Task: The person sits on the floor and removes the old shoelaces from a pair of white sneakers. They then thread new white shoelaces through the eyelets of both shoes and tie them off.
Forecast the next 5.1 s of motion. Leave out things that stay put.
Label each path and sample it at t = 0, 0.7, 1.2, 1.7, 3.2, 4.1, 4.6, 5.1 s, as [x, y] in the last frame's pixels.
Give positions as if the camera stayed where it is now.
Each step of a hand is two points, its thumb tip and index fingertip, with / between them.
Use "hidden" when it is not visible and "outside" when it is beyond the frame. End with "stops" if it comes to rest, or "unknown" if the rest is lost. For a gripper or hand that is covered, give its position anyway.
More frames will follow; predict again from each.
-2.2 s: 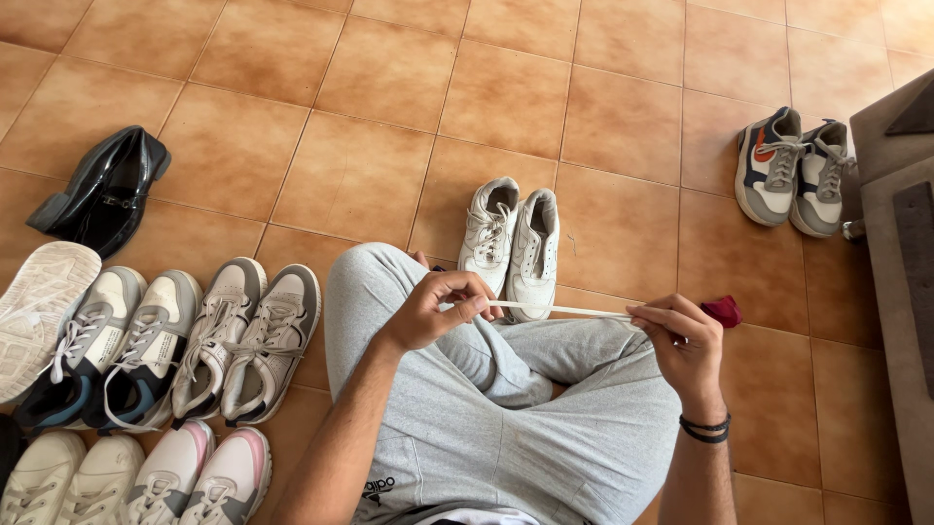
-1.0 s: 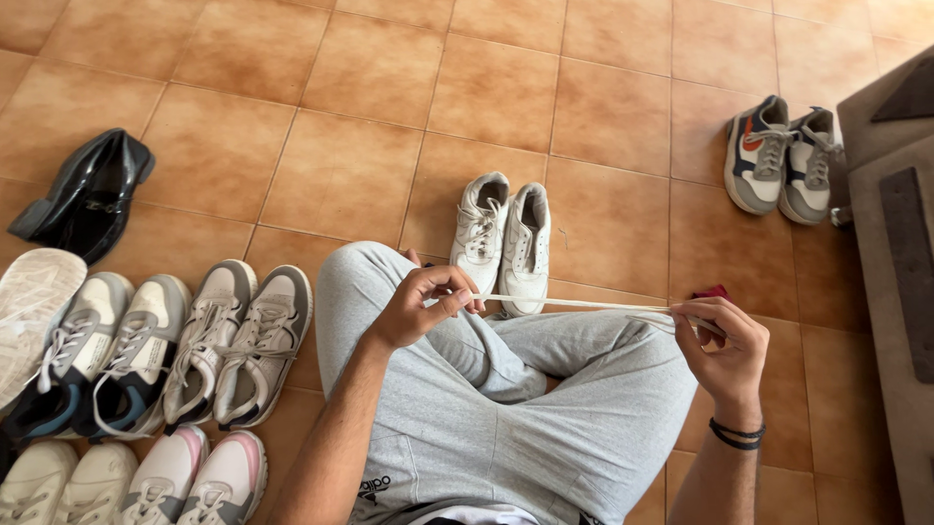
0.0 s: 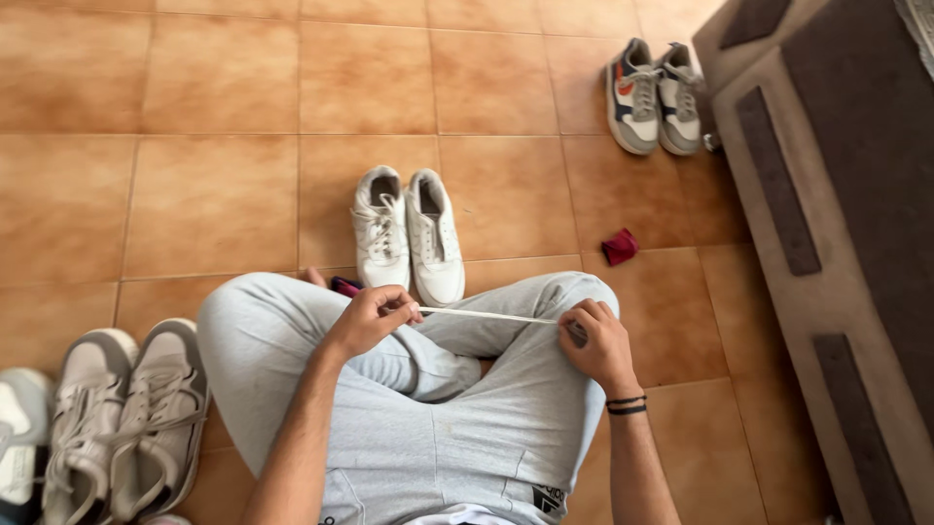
white shoelace: [489, 315] [506, 315] [509, 317] [480, 313] [578, 191] [570, 208] stops
left hand: [413, 306]/[412, 317] [415, 302]/[415, 315] [409, 299]/[411, 311] [411, 302]/[414, 313] [554, 201]/[552, 199] [368, 210]/[370, 202] [410, 228]/[406, 213] [412, 222]/[410, 212]
right hand: [565, 328]/[567, 323] [590, 329]/[591, 323] [599, 340]/[599, 334] [513, 318]/[507, 312] [593, 174]/[584, 184] [449, 240]/[446, 224] [417, 220]/[423, 214] [420, 212]/[415, 206]

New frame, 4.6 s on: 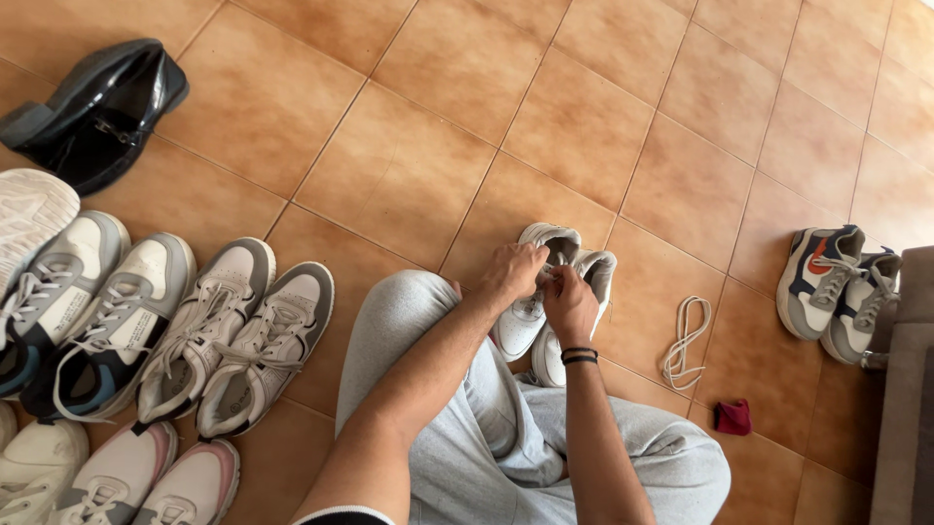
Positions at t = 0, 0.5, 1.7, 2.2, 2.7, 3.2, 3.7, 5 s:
left hand: [530, 277]/[533, 260] [533, 272]/[536, 261] [534, 272]/[538, 260] [533, 271]/[536, 260] [539, 274]/[539, 259] [542, 265]/[542, 259] stops

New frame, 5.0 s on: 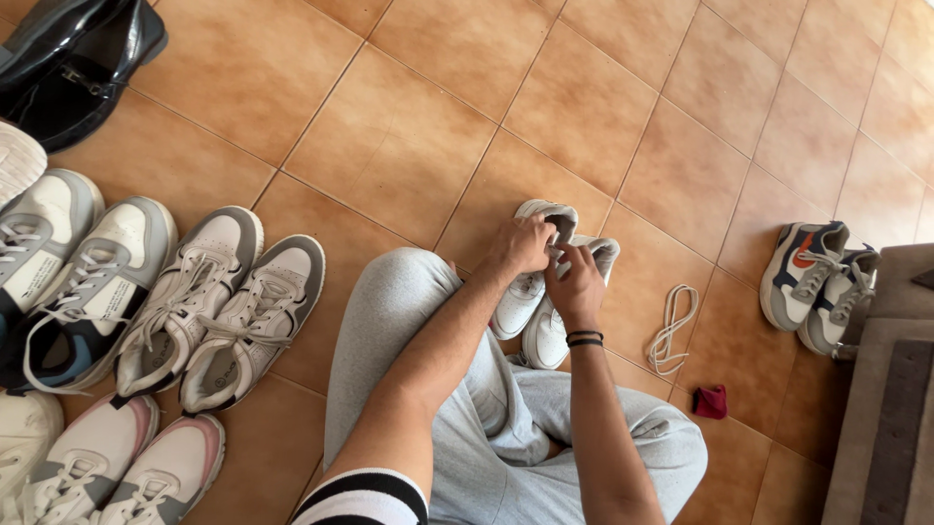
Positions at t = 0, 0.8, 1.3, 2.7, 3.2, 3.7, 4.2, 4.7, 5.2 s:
white shoelace: [543, 265] [549, 258] [552, 260] [572, 281] [549, 256] [536, 255] [538, 257] [545, 250] [539, 260]
left hand: [545, 251]/[544, 239] [544, 230]/[551, 231] [536, 201]/[542, 209] [526, 230]/[532, 238] [554, 303]/[574, 294] [518, 247]/[526, 234] [522, 247]/[530, 236] [530, 240]/[528, 231] [534, 234]/[531, 229]
right hand: [551, 259]/[556, 249] [585, 266]/[581, 262] [600, 274]/[598, 275] [721, 163]/[696, 162] [585, 249]/[583, 238] [538, 253]/[540, 247] stops

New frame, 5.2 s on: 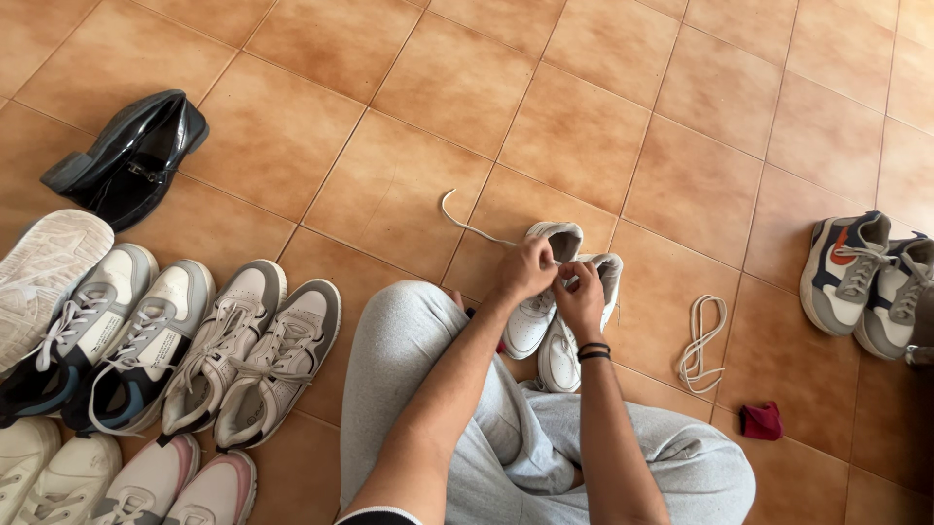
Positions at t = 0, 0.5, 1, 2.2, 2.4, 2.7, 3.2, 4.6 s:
white shoelace: [549, 283] [546, 270] [523, 275] [523, 275] [523, 275] [523, 275] [524, 295] [551, 303]
left hand: [550, 261]/[545, 256] [474, 191]/[484, 205] [419, 195]/[405, 170] [559, 225]/[554, 237] [561, 222]/[559, 225] [564, 220]/[560, 221] [552, 253]/[547, 235] [538, 290]/[548, 280]
right hand: [553, 277]/[560, 273] [691, 313]/[683, 315] [708, 323]/[729, 307] [548, 256]/[558, 247] [547, 263]/[549, 254] [557, 271]/[553, 255] [546, 281]/[552, 267] [561, 295]/[562, 287]

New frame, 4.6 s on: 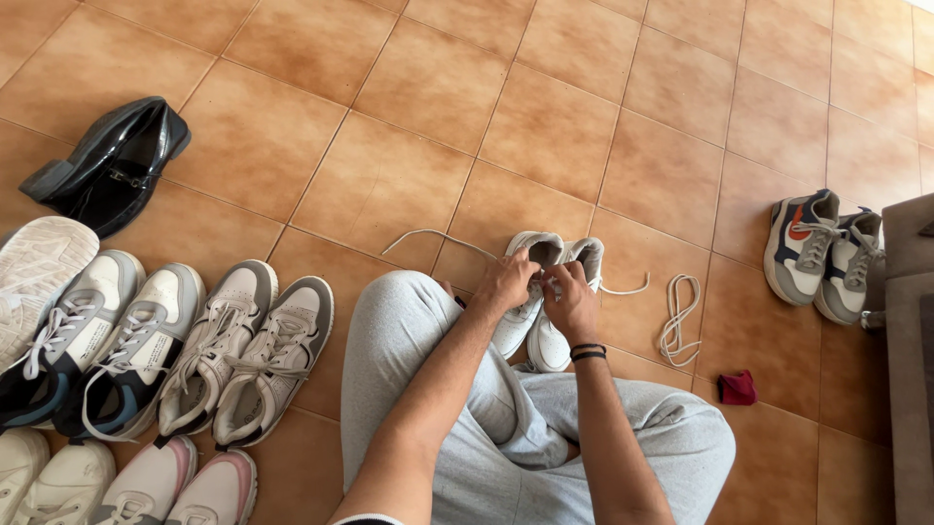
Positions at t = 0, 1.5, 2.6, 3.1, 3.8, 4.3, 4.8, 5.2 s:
white shoelace: [534, 286] [547, 280] [536, 281] [525, 275] [469, 255] [536, 295] [551, 299] [553, 299]
white sneaker: [522, 303] [531, 304] [533, 303] [533, 303] [534, 303] [537, 305] [539, 316] [541, 315]
left hand: [523, 282]/[533, 272] [547, 277]/[536, 275] [529, 262]/[526, 272] [513, 249]/[508, 263] [414, 191]/[419, 203] [338, 185]/[337, 186] [541, 288]/[559, 275] [539, 284]/[551, 279]
right hand: [546, 285]/[546, 277] [538, 302]/[562, 273] [538, 305]/[561, 278] [539, 307]/[563, 279] [541, 305]/[561, 277] [551, 298]/[556, 278] [562, 296]/[561, 284] [564, 304]/[565, 296]

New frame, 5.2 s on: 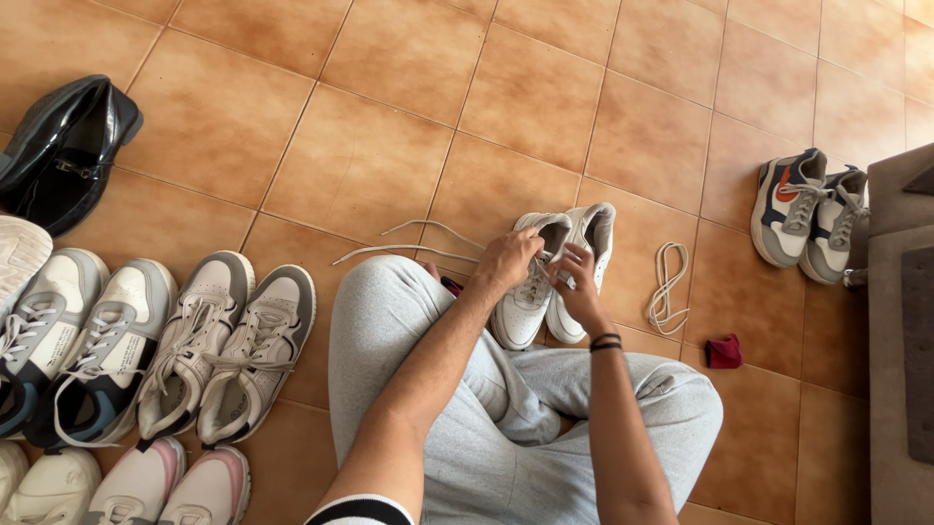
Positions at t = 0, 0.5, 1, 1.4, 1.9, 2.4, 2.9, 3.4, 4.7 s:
white shoelace: [537, 273] [538, 270] [543, 273] [541, 273] [545, 274] [565, 274] [563, 275] [562, 282] [546, 274]
left hand: [523, 258]/[535, 253] [524, 260]/[536, 256] [525, 259]/[536, 256] [526, 259]/[537, 256] [525, 257]/[540, 257] [527, 257]/[539, 256] [524, 257]/[538, 257] [522, 253]/[537, 255] [538, 275]/[539, 269]
right hand: [548, 277]/[549, 269] [547, 274]/[553, 271] [556, 273]/[562, 271] [547, 270]/[557, 272] [557, 278]/[569, 277] [631, 291]/[638, 300] [661, 300]/[651, 305] [722, 322]/[706, 329] [553, 279]/[555, 264]

